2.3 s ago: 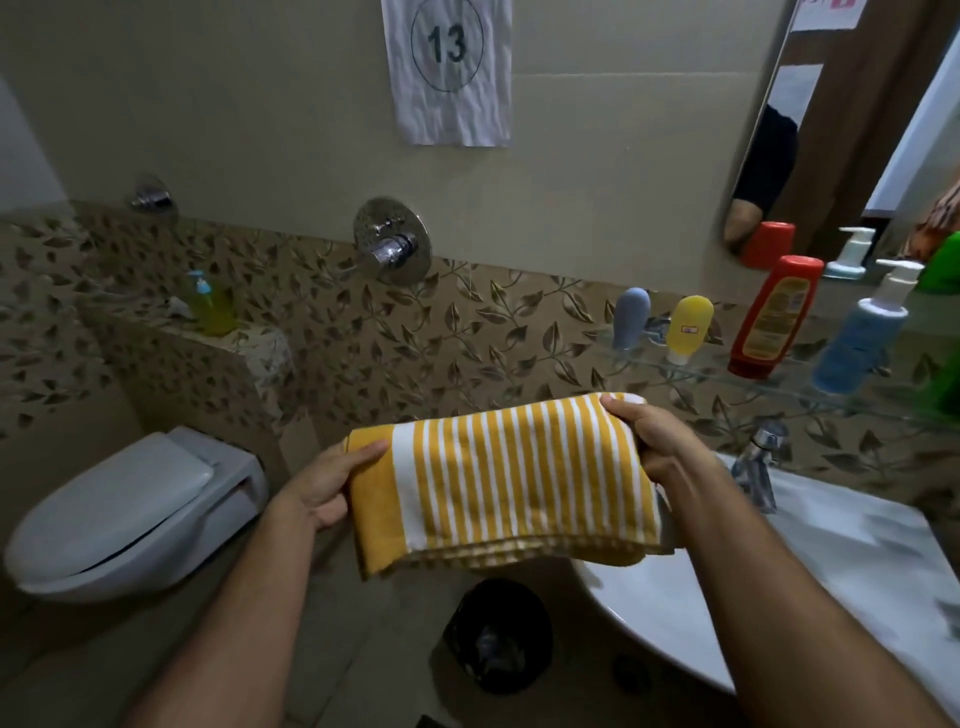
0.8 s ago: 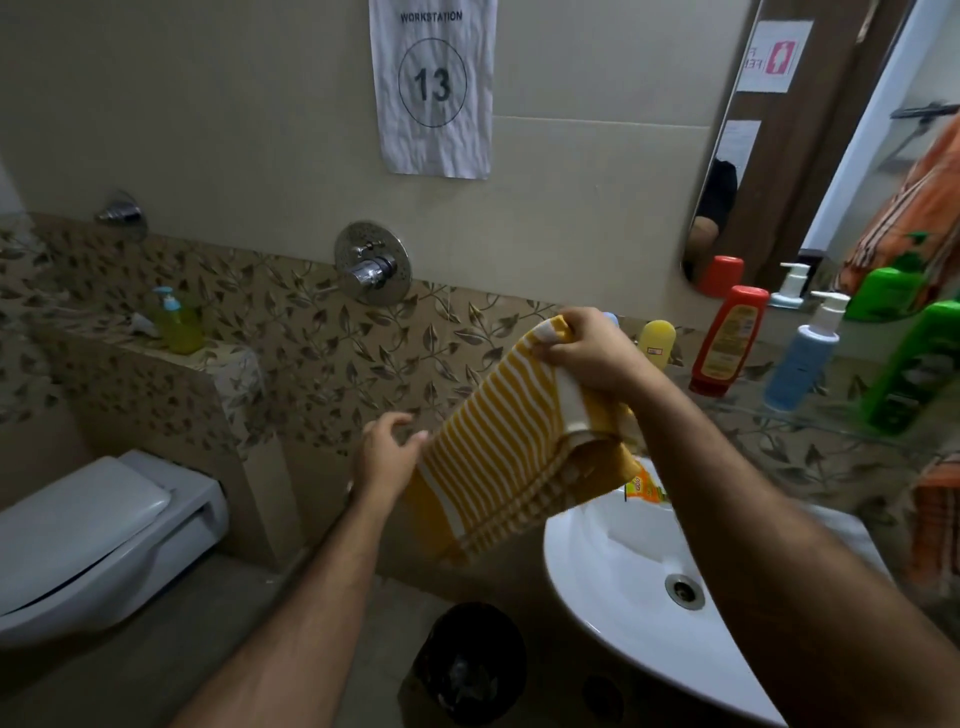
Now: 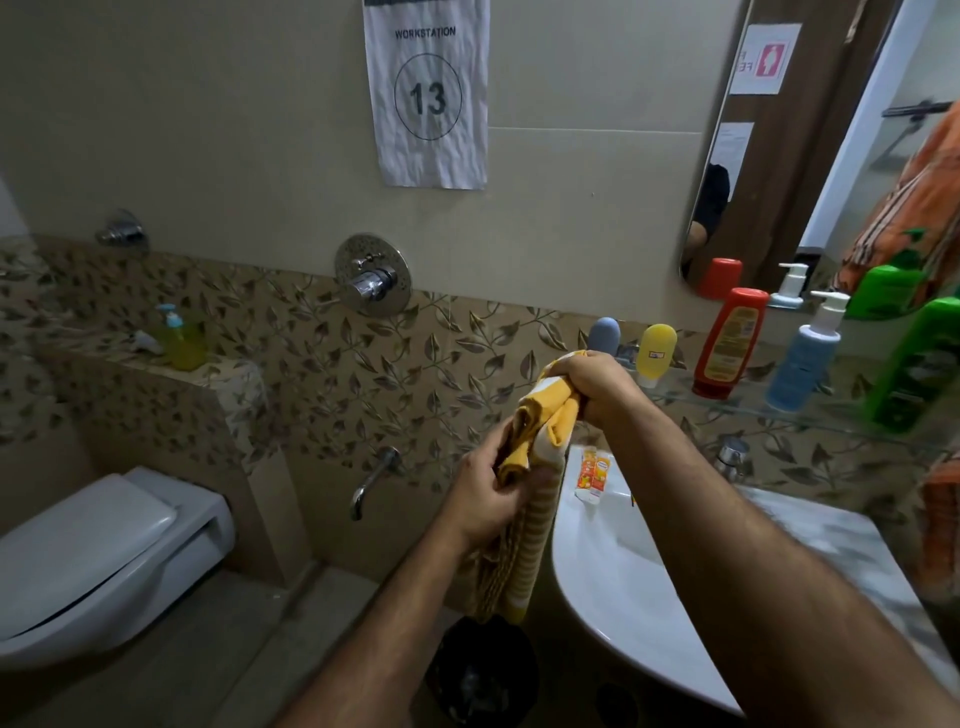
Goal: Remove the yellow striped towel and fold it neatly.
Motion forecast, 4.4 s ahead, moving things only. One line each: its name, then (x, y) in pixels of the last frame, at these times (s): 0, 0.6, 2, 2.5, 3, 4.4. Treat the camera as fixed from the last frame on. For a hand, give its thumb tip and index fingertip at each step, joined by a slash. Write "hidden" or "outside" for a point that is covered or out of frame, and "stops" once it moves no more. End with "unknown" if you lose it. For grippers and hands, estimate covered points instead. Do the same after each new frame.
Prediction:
yellow and white striped towel: (528, 488) (545, 494) (505, 453) (499, 487) (424, 521) (429, 492)
left hand: (558, 465)/(534, 414) (542, 462)/(531, 415) (361, 376)/(362, 383) (375, 359)/(365, 379) (438, 383)/(454, 394) (401, 350)/(405, 377)
right hand: (548, 376)/(549, 373) (545, 374)/(542, 378) (601, 333)/(595, 335) (595, 348)/(596, 343) (434, 424)/(450, 405) (499, 469)/(500, 449)

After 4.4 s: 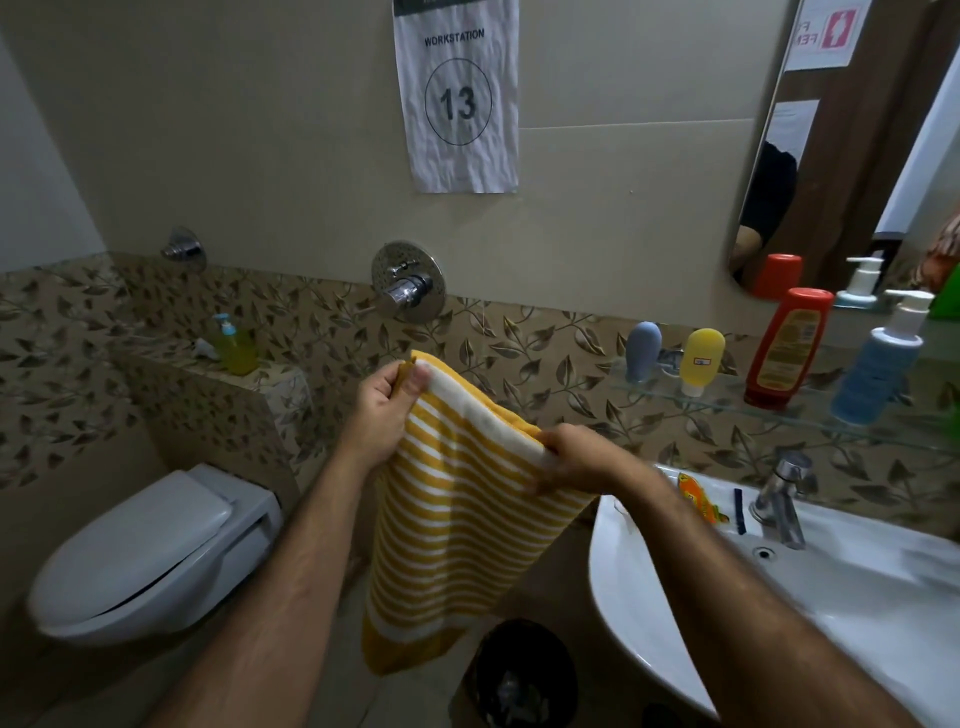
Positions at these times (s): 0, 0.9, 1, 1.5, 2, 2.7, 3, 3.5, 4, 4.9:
yellow and white striped towel: (454, 507) (471, 469) (476, 484) (491, 513) (496, 510) (478, 501) (494, 492) (668, 447) outside outside
left hand: (424, 364)/(430, 390) (340, 360)/(350, 371) (341, 363)/(352, 375) (370, 420)/(368, 440) (375, 404)/(367, 438) (463, 356)/(462, 391) (503, 363)/(497, 363) (642, 271)/(662, 290) (908, 253)/(936, 284) outside
right hand: (528, 483)/(530, 462) (596, 389)/(624, 383) (598, 389)/(620, 367) (586, 404)/(592, 409) (578, 387)/(584, 392) (476, 357)/(480, 371) (541, 305)/(503, 337) (770, 351)/(729, 326) outside unknown

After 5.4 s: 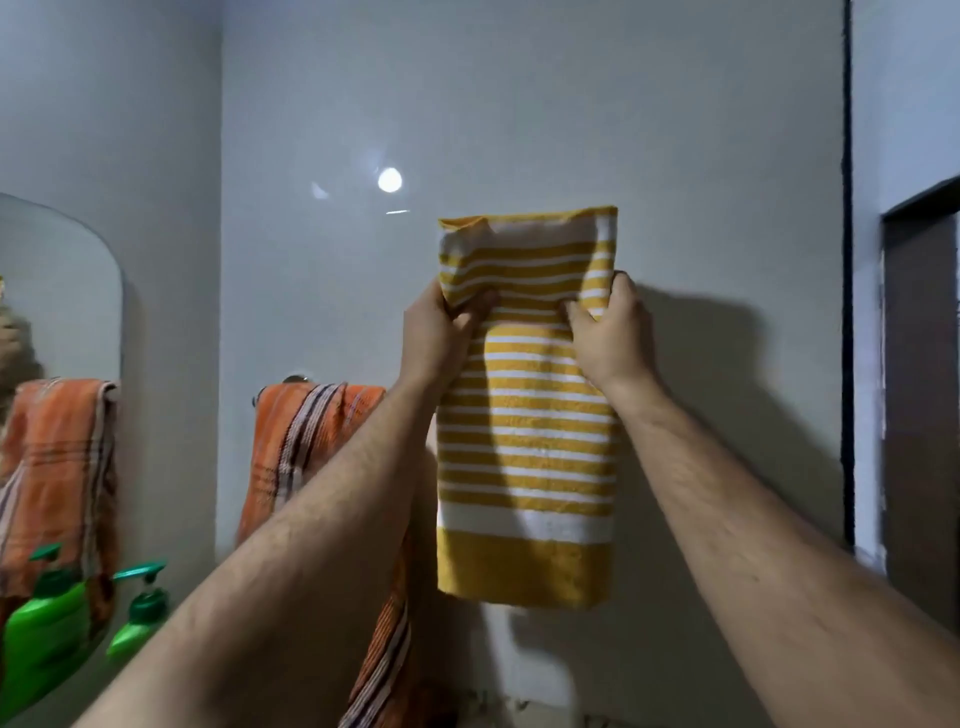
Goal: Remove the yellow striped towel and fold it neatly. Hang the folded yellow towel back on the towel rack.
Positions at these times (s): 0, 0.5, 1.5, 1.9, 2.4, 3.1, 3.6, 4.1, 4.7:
yellow and white striped towel: (526, 408) (527, 438) (515, 481) (516, 483) (522, 483) (550, 481) (561, 491) stops
orange checkered towel: (318, 458) (318, 458) (318, 458) (318, 458) (318, 458) (318, 458) (318, 458) (319, 604) (340, 612)
left hand: (495, 297)/(481, 291) (493, 323)/(468, 327) (533, 373)/(510, 411) (529, 378)/(500, 403) (480, 418)/(451, 419) (537, 472)/(495, 447) (466, 514)/(434, 492) (386, 501)/(319, 463) (288, 525)/(315, 498)
right hand: (566, 301)/(588, 297) (594, 329)/(572, 326) (528, 445)/(548, 445) (521, 451)/(541, 397) (543, 454)/(590, 441) (567, 493)/(590, 486) (587, 495)/(647, 448) (382, 484)/(403, 461) (338, 439)/(375, 437)

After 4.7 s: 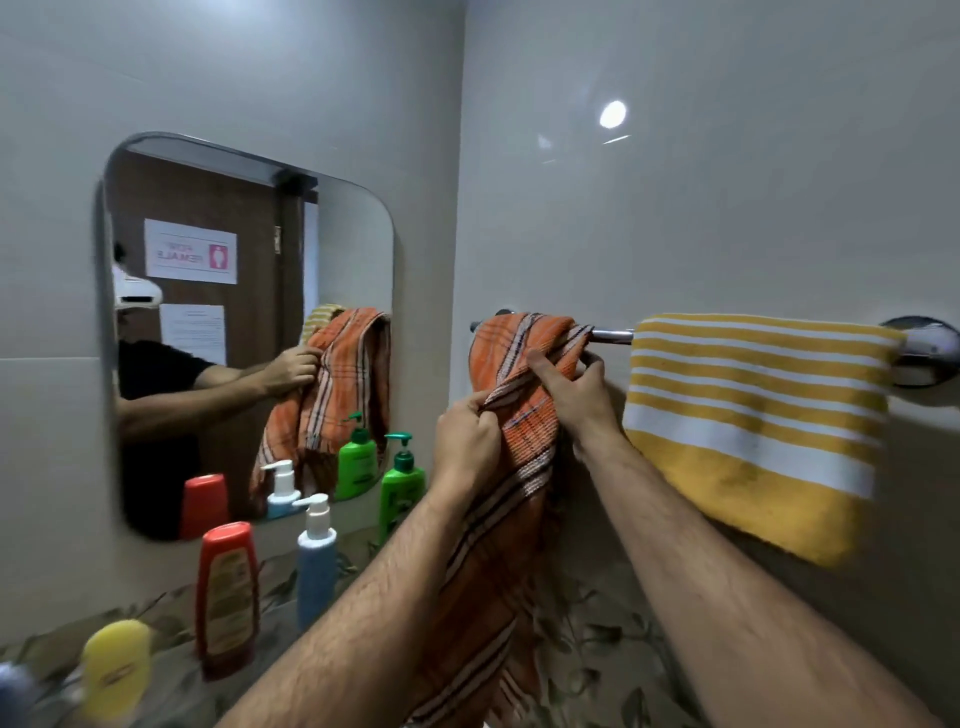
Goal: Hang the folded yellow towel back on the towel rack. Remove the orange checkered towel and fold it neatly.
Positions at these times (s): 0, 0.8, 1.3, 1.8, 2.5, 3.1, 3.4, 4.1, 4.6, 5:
orange checkered towel: (510, 480) (467, 586) outside outside hidden outside outside hidden hidden hidden
left hand: (485, 415)/(507, 400) (358, 427)/(383, 474) unknown
right hand: (527, 353)/(562, 359) (463, 445)/(476, 461) (152, 650)/(138, 639) unknown

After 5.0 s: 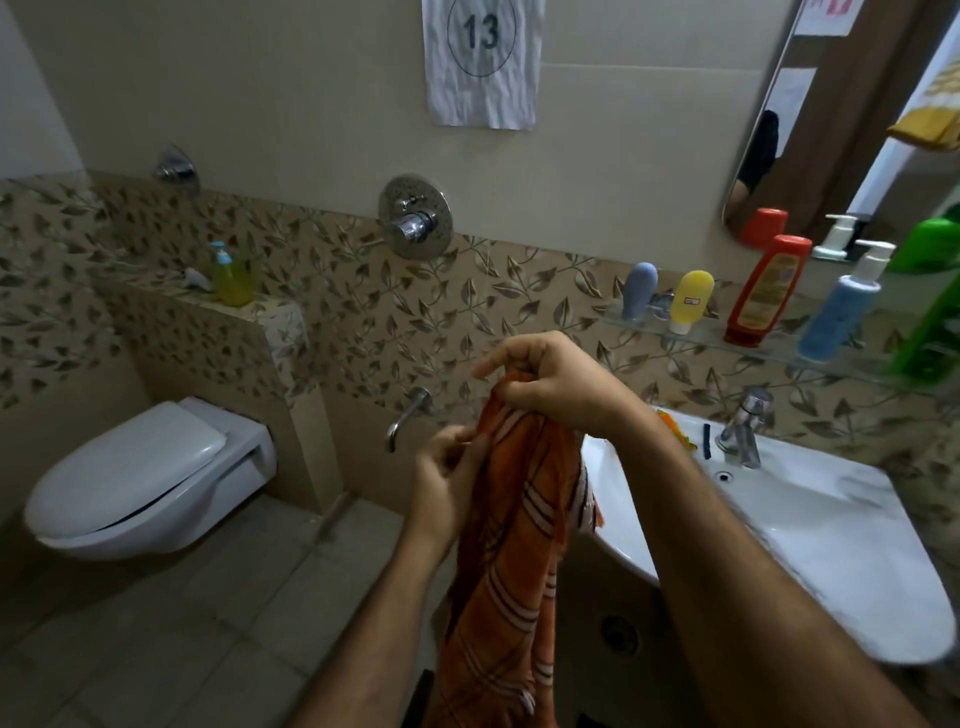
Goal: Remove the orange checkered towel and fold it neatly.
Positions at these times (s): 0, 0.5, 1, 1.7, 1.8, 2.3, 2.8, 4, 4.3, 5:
orange checkered towel: (510, 548) (515, 538) (534, 565) (614, 510) (614, 525) (598, 526) (631, 553) (636, 557) (626, 579) (542, 599)
left hand: (490, 432)/(492, 441) (505, 388)/(513, 400) (468, 461)/(465, 478) (559, 492)/(533, 513) (548, 476)/(530, 498) (545, 434)/(556, 443) (612, 452)/(630, 450) (541, 450)/(553, 452) (529, 452)/(531, 455) (539, 493)/(542, 497)
right hand: (509, 392)/(476, 377) (593, 431)/(579, 434) (602, 462)/(619, 481) (673, 362)/(675, 378) (661, 397)/(678, 406) (628, 430)/(633, 447) (616, 462)/(594, 443) (677, 446)/(669, 421) (642, 469)/(623, 436) (548, 487)/(546, 496)

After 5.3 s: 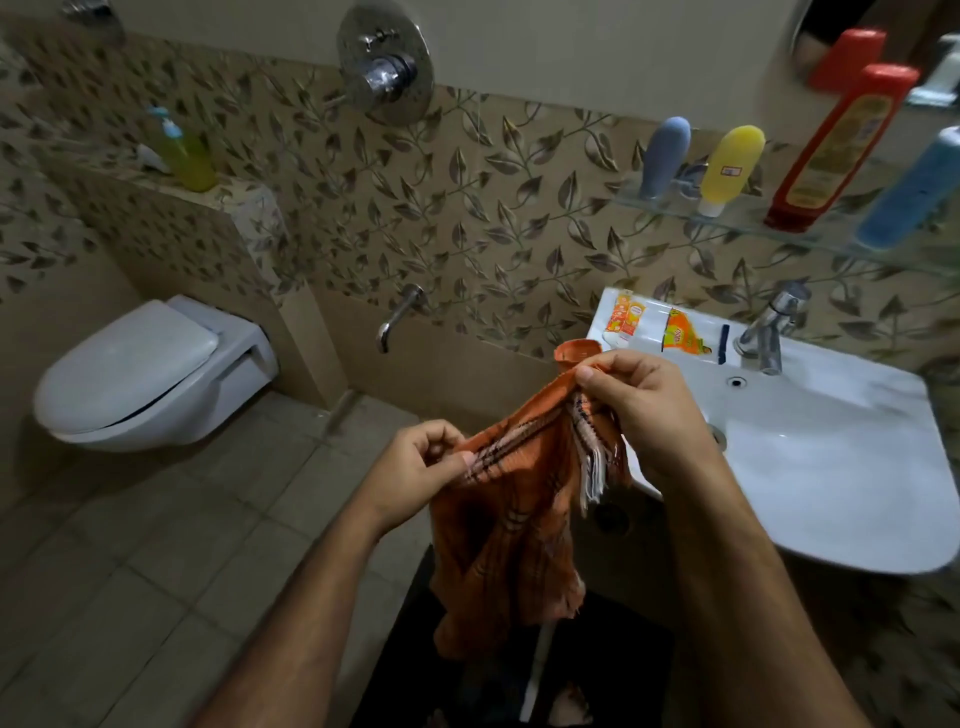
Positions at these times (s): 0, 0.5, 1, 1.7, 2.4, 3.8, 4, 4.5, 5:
orange checkered towel: (518, 510) (513, 511) (535, 490) (569, 505) (647, 487) (642, 489) (646, 484) (619, 482) (616, 527)
left hand: (478, 453)/(471, 457) (458, 429)/(478, 425) (490, 370)/(477, 406) (568, 398)/(559, 406) (522, 412)/(539, 417) (502, 411)/(516, 400) (546, 395)/(553, 405) (588, 373)/(591, 380) (576, 411)/(574, 412)
right hand: (576, 369)/(569, 378) (580, 361)/(574, 376) (628, 373)/(632, 346) (581, 398)/(586, 403) (713, 343)/(709, 353) (677, 357)/(682, 364) (698, 344)/(702, 341) (651, 388)/(637, 339) (621, 407)/(634, 414)

